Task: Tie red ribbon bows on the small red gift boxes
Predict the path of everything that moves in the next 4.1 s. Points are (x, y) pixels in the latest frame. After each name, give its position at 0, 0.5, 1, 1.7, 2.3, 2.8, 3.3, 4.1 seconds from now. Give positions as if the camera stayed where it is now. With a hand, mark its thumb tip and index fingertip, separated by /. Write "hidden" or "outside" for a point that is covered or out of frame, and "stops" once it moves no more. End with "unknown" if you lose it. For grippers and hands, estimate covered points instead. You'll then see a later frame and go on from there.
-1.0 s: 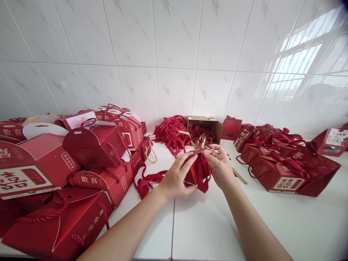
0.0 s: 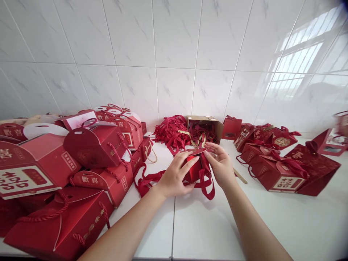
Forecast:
small red gift box: (195, 167) (195, 168) (190, 164) (178, 159) (180, 159) (187, 162) stops
red satin ribbon: (206, 176) (206, 176) (202, 163) (197, 150) (187, 163) (179, 147) (180, 146) (187, 148)
left hand: (194, 180)/(200, 159) (197, 182)/(203, 160) (194, 175)/(191, 152) (185, 160)/(170, 146) (186, 167)/(188, 160) (149, 146)/(160, 143) (156, 156)/(163, 154) (160, 153)/(167, 155)
right hand: (206, 152)/(207, 145) (208, 153)/(208, 146) (205, 153)/(206, 149) (239, 158)/(225, 151) (195, 166)/(192, 159) (198, 155)/(197, 155) (192, 175)/(189, 160) (215, 149)/(209, 150)

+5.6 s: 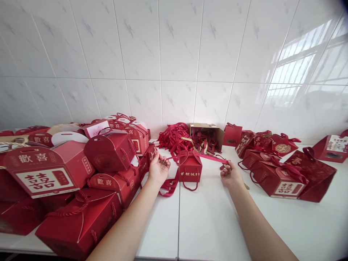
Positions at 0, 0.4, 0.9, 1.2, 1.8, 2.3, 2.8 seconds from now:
left hand: (159, 151)/(160, 159) (170, 160)/(166, 160) (168, 161)/(163, 158) (166, 157)/(161, 155) (175, 161)/(170, 153) (177, 161)/(174, 155) (176, 161)/(173, 155)
right hand: (227, 161)/(229, 165) (224, 162)/(225, 165) (226, 163)/(228, 166) (232, 161)/(233, 166) (219, 171)/(215, 170) stops

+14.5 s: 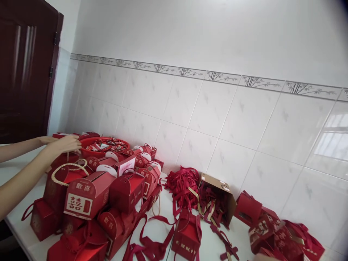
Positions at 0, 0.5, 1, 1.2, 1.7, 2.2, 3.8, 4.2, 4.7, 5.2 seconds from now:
small red gift box: (187, 235) (187, 235) (187, 235) (185, 239) (182, 258) outside (187, 222) (187, 220) (188, 217) (188, 216)
red satin ribbon: (173, 228) (173, 228) (173, 228) (173, 228) (173, 228) (173, 228) (193, 200) (193, 197) (194, 192) (194, 192)
gold paper strip: (194, 192) (194, 192) (194, 192) (194, 192) (199, 185) (215, 184) stops

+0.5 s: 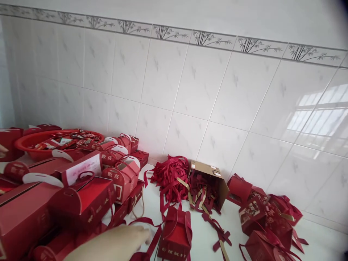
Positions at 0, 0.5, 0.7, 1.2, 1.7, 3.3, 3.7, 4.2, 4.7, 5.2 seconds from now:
small red gift box: (176, 234) (176, 234) (177, 233) (174, 255) (176, 259) (179, 214) (178, 212) stops
red satin ribbon: (160, 231) (160, 231) (160, 231) (160, 231) (160, 231) (183, 193) (183, 191) (184, 187) stops
gold paper strip: (183, 183) (183, 183) (183, 183) (189, 178) (207, 177) stops

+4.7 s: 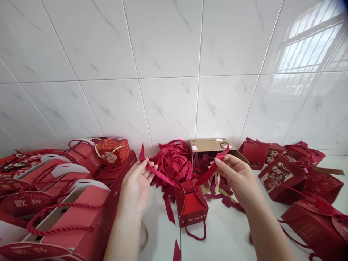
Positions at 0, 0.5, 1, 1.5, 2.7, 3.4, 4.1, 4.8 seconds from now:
small red gift box: (191, 204) (191, 201) (191, 201) (192, 203) (197, 204) (201, 210) (205, 205) (205, 206)
red satin ribbon: (188, 187) (189, 185) (190, 185) (191, 189) (199, 190) (201, 196) (207, 192) (208, 191)
left hand: (149, 162)/(148, 161) (156, 164)/(157, 162) (140, 162)/(140, 168) (164, 191)/(159, 198) (144, 162)/(138, 167) (163, 151)/(159, 154) (166, 151)/(160, 151) (166, 149)/(163, 151)
right hand: (217, 160)/(216, 161) (225, 156)/(223, 156) (237, 154)/(238, 160) (235, 177)/(241, 184) (250, 155)/(247, 160) (242, 152)/(234, 161) (254, 148)/(248, 161) (240, 151)/(234, 157)

